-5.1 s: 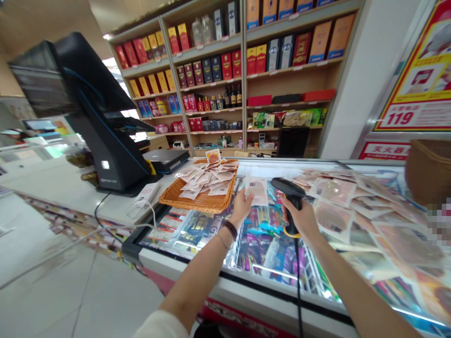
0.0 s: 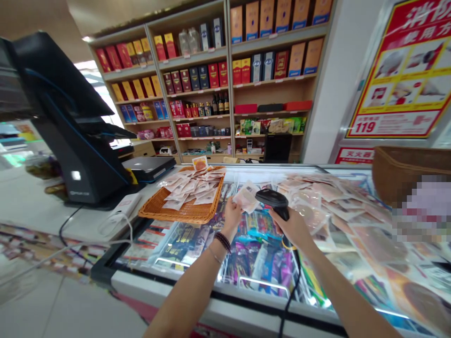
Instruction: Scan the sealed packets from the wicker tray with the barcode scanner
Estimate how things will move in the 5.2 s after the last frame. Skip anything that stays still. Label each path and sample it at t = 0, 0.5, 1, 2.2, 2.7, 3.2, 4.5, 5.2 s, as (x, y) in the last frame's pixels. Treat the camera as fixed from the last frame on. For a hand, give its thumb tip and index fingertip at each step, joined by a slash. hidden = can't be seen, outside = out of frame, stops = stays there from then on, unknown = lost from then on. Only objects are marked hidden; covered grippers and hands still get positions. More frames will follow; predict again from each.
black handheld barcode scanner: (278, 206) (278, 205) (349, 210) (264, 197) (266, 202) (264, 203) (270, 207) (312, 203)
small sealed snack packet: (247, 198) (246, 197) (271, 185) hidden hidden hidden hidden hidden
small sealed snack packet: hidden hidden hidden hidden hidden (200, 196) (237, 188) (250, 186)
left hand: (243, 198)/(240, 197) (243, 199)/(239, 198) (268, 190)/(263, 187) (209, 186)/(207, 187) unknown
right hand: (269, 209)/(276, 221) (269, 209)/(276, 220) (333, 204)/(335, 223) (251, 196)/(258, 205) (254, 203)/(261, 214) (252, 204)/(261, 217) (261, 211)/(270, 225) (298, 202)/(306, 216)

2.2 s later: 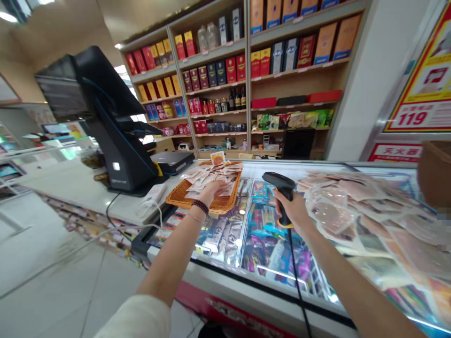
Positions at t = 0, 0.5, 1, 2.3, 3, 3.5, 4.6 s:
black handheld barcode scanner: (284, 192) (286, 196) (285, 197) (290, 202) (339, 200) (319, 199) (286, 199)
small sealed snack packet: hidden hidden (219, 188) (255, 182) (268, 181) (342, 185) hidden
right hand: (271, 190)/(278, 199) (273, 197)/(281, 208) (272, 197)/(280, 210) (281, 205)/(290, 219) (323, 197)/(330, 213) unknown

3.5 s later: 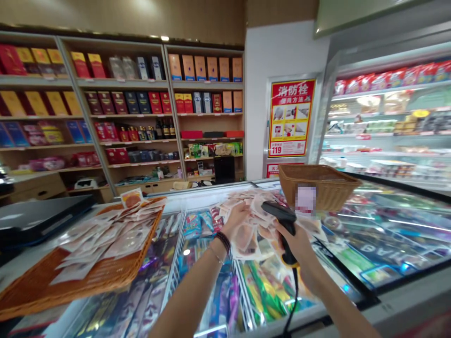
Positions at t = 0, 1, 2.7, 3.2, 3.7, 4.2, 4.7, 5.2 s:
black handheld barcode scanner: (226, 227) (201, 235) (210, 233) (209, 233) (212, 232) (268, 222) (278, 225) (212, 225)
small sealed snack packet: hidden hidden hidden (180, 227) (179, 228) (212, 209) (238, 209) hidden
left hand: (252, 210)/(251, 207) (132, 247)/(125, 242) unknown

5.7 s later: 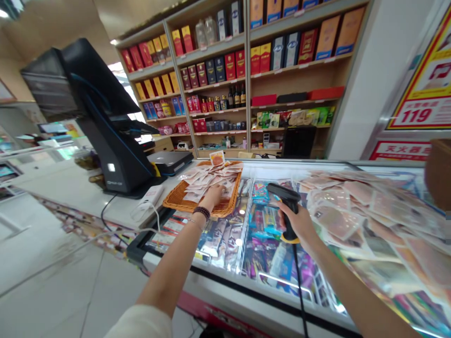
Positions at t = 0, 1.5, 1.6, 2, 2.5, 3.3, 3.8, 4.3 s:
black handheld barcode scanner: (289, 202) (289, 202) (288, 202) (289, 203) (292, 202) (325, 202) (448, 229) (339, 199)
small sealed snack packet: hidden hidden (222, 179) (224, 170) (257, 178) (264, 176) (355, 183) hidden
right hand: (276, 201)/(281, 213) (276, 201)/(281, 214) (276, 202)/(281, 214) (276, 203)/(282, 216) (279, 204)/(286, 217) (309, 201)/(315, 217) (414, 217)/(409, 241) (320, 196)/(323, 211)

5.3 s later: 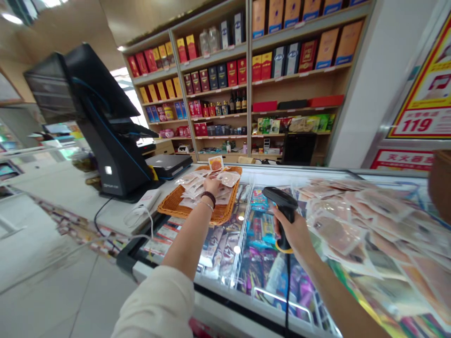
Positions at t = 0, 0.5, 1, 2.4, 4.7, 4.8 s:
black handheld barcode scanner: (285, 208) (288, 208) (305, 210) outside (290, 205) (290, 205)
small sealed snack packet: hidden (230, 175) hidden (337, 185) hidden hidden
right hand: (272, 207)/(277, 223) (274, 208)/(280, 221) (291, 213)/(299, 228) (413, 230)/(416, 255) (276, 206)/(282, 220) (277, 206)/(283, 221)

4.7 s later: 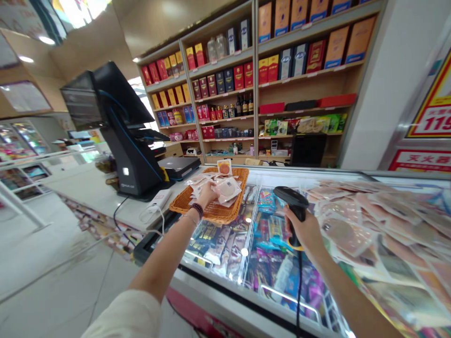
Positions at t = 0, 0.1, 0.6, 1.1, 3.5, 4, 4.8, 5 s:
black handheld barcode scanner: (296, 206) (296, 206) (297, 207) (307, 209) (433, 229) (294, 204) (302, 212) (303, 211)
small sealed snack packet: hidden (225, 191) (223, 195) (258, 183) hidden hidden hidden hidden
small sealed snack packet: hidden hidden hidden (225, 195) (225, 195) (226, 196) (240, 180) (262, 189)
right hand: (282, 206)/(289, 220) (283, 206)/(290, 221) (284, 208)/(290, 221) (292, 208)/(298, 221) (396, 220)/(406, 244) (279, 202)/(286, 214) (287, 208)/(294, 219) (288, 208)/(294, 221)

